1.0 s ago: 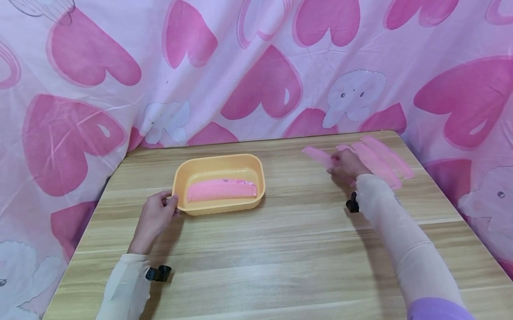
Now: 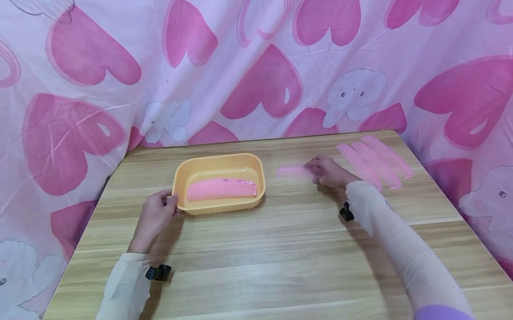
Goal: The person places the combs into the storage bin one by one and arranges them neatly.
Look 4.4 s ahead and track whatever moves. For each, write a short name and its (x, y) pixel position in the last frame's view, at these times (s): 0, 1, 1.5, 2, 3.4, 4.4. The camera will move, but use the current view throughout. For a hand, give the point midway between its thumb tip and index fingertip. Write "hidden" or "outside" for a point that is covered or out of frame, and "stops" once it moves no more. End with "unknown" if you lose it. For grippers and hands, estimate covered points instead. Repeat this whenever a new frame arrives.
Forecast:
pink plastic comb: (305, 172) (305, 176) (304, 176) (303, 176) (275, 150) (220, 170)
right hand: (311, 173) (310, 176) (310, 177) (309, 179) (283, 153) (226, 172)

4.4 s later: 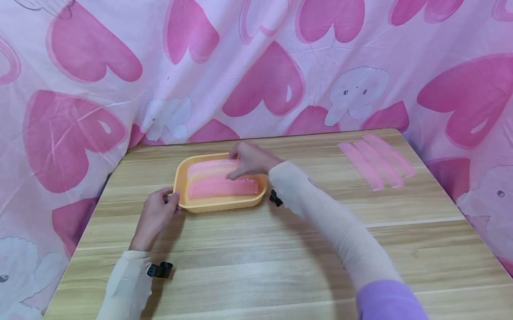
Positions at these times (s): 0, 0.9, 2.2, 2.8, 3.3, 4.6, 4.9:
pink plastic comb: (222, 168) (222, 183) stops
pink plastic comb: (362, 165) (362, 165) (362, 165) (363, 164) (363, 163) (354, 161) (346, 161)
right hand: (228, 170) (226, 184) (246, 153) (316, 146) (354, 157) (355, 162) (346, 162)

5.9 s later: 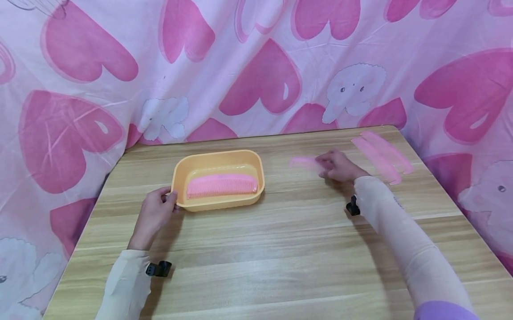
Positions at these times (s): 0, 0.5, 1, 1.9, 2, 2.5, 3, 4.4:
pink plastic comb: (316, 165) (314, 170) (314, 171) (312, 171) (309, 170) (303, 161) (286, 149) (219, 173)
right hand: (320, 167) (317, 171) (319, 172) (317, 174) (318, 173) (311, 165) (295, 153) (222, 173)

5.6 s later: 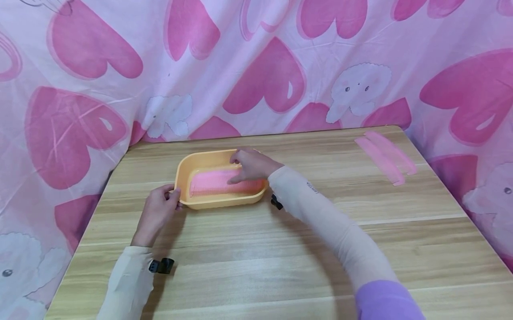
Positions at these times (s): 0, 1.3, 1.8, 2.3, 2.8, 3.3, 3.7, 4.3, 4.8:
pink plastic comb: (382, 160) (382, 160) (382, 160) (378, 156) (377, 156) (360, 156) (340, 157) (319, 166) (315, 174)
right hand: (229, 173) (357, 153) (380, 156) (384, 157) (381, 159) (362, 158) (343, 159) (322, 167) (318, 173)

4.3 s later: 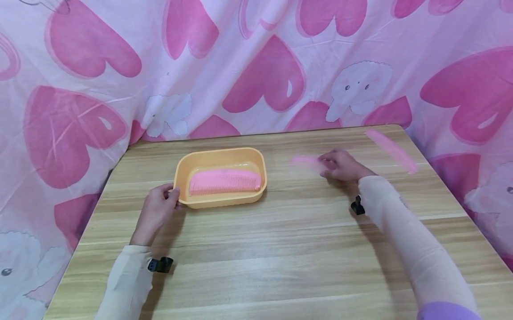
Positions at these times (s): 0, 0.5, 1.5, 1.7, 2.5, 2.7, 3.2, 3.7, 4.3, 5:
pink plastic comb: (318, 164) (315, 173) (311, 173) (310, 172) (288, 149) (274, 147) (232, 157) (223, 172) stops
right hand: (322, 166) (318, 173) (318, 176) (317, 175) (299, 151) (283, 148) (240, 159) (228, 172) (229, 171) (234, 170)

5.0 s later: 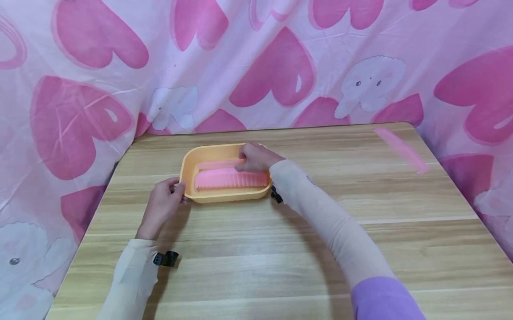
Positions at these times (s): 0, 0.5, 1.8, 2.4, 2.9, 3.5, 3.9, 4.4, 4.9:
pink plastic comb: (230, 165) (230, 164) (230, 171) (229, 175) (230, 179) stops
right hand: (241, 166) (240, 168) (240, 169) (242, 175) (239, 180) (239, 177) (265, 151) (337, 148) (393, 154)

